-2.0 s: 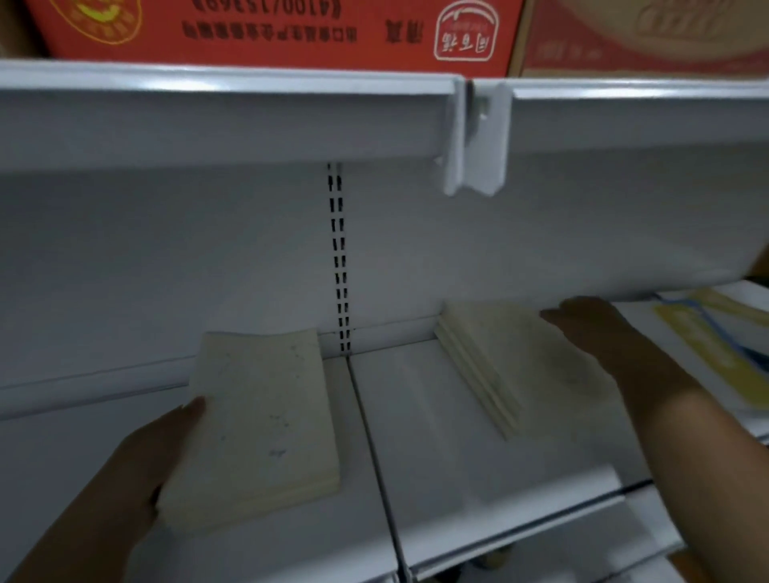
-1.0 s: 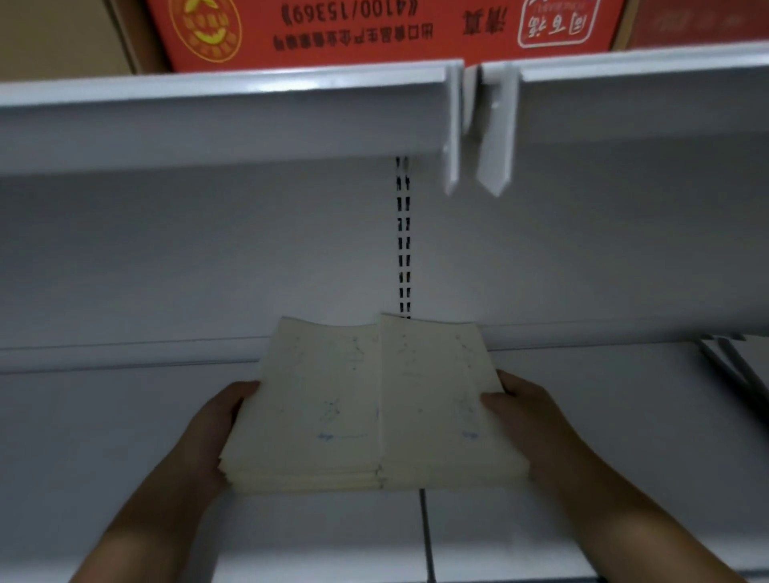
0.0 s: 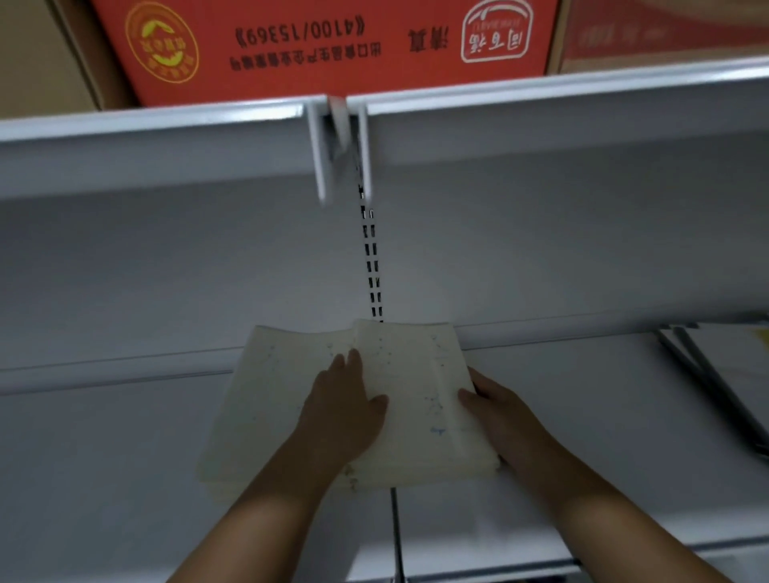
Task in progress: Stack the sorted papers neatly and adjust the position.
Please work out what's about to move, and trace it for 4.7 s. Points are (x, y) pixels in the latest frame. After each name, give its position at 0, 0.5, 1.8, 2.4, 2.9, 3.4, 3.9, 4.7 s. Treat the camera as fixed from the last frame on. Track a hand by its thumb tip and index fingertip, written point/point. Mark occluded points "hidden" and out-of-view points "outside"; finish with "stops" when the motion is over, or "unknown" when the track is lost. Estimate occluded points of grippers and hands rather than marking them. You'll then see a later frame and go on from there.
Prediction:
left hand: (386, 386)/(353, 340) (360, 371)/(356, 322) (239, 501)/(263, 410) (219, 392)/(257, 407) (222, 389)/(257, 401) (167, 413)/(193, 414) (347, 501)/(350, 467) (356, 499)/(354, 467)
right hand: (456, 392)/(443, 365) (466, 367)/(456, 362) (453, 483)/(457, 364) (456, 375)/(451, 377) (451, 369)/(451, 356) (468, 462)/(452, 393) (447, 479)/(449, 383) (452, 476)/(452, 385)

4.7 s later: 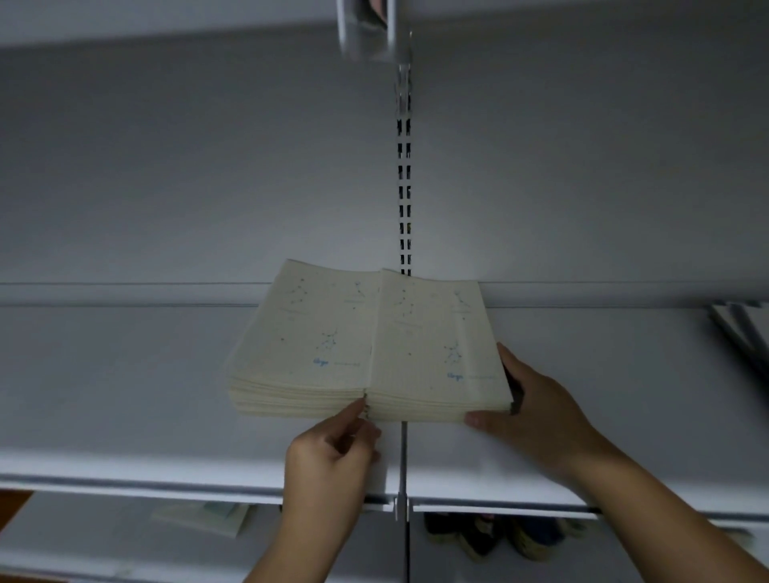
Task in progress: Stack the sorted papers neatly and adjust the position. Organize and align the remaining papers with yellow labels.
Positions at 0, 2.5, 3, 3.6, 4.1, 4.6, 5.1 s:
stack of cream patterned notebooks: (435, 345) (406, 341) stops
stack of white notebooks with yellow and blue bands: (745, 334) (745, 334) outside outside (752, 340) (714, 355) (698, 350)
left hand: (369, 425)/(369, 397) (578, 371)/(582, 343) outside outside (679, 361)/(653, 327) (668, 399)/(632, 350) (666, 405)/(613, 343)
right hand: (463, 417)/(473, 333) (622, 335)/(633, 302) outside outside (751, 347)/(751, 324) (746, 364)/(741, 337) outside

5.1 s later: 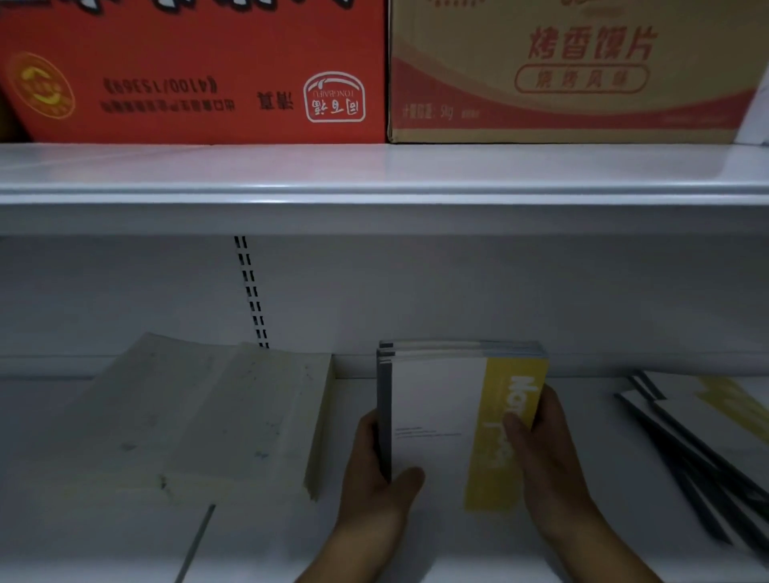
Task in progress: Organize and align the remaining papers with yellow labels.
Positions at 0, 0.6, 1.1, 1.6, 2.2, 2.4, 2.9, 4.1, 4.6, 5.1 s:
stack of white notebooks with yellow and blue bands: (457, 427) (407, 432) (379, 424) (376, 425) (371, 430) stops
stack of white notebooks with yellow bands: (711, 445) (711, 445) (711, 445) (711, 445) (711, 445) (711, 445) (745, 469) (555, 384) (555, 402) (556, 397)
left hand: (419, 482)/(402, 420) (382, 474)/(382, 409) (418, 552)/(422, 525) (405, 542)/(420, 522) (419, 555)/(437, 541) (532, 530)/(540, 503) (748, 475)/(722, 459) (535, 411)/(510, 365) (542, 422)/(533, 388) (531, 424)/(511, 378)
right hand: (500, 417)/(504, 390) (437, 415)/(430, 423) (415, 407)/(422, 428) (426, 438)/(406, 432) (421, 465)/(419, 420) (522, 417)/(538, 376) outside (596, 373)/(598, 378) (584, 406)/(594, 383) (611, 394)/(601, 376)

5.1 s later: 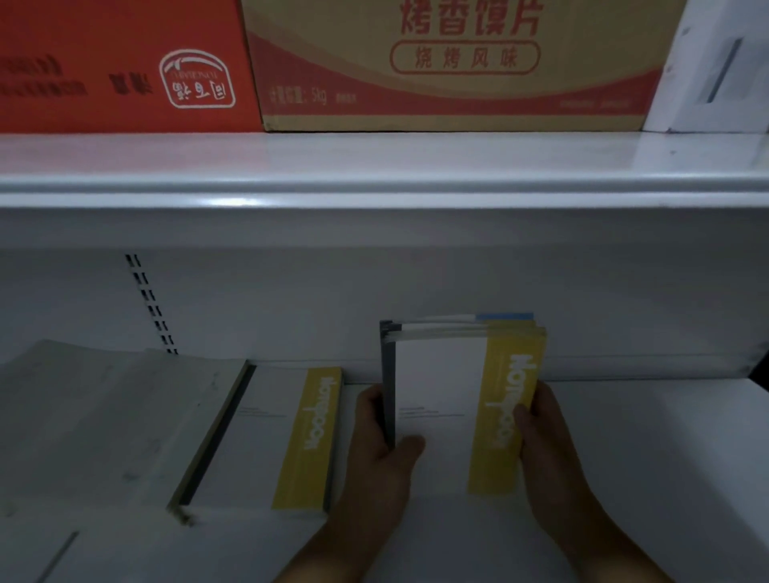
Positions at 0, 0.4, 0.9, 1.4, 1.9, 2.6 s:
stack of white notebooks with yellow bands: (459, 409) (466, 420) (423, 434) (397, 431) (389, 432) (388, 437)
left hand: (420, 442)/(406, 390) (402, 494)/(432, 440) (415, 522)/(434, 459) (400, 564)/(414, 495) (399, 497)/(401, 501) outside/(328, 536)
right hand: (501, 409)/(501, 388) (507, 437)/(501, 414) (454, 427)/(444, 435) (437, 429)/(435, 420) (427, 449)/(442, 423) (419, 462)/(445, 419)

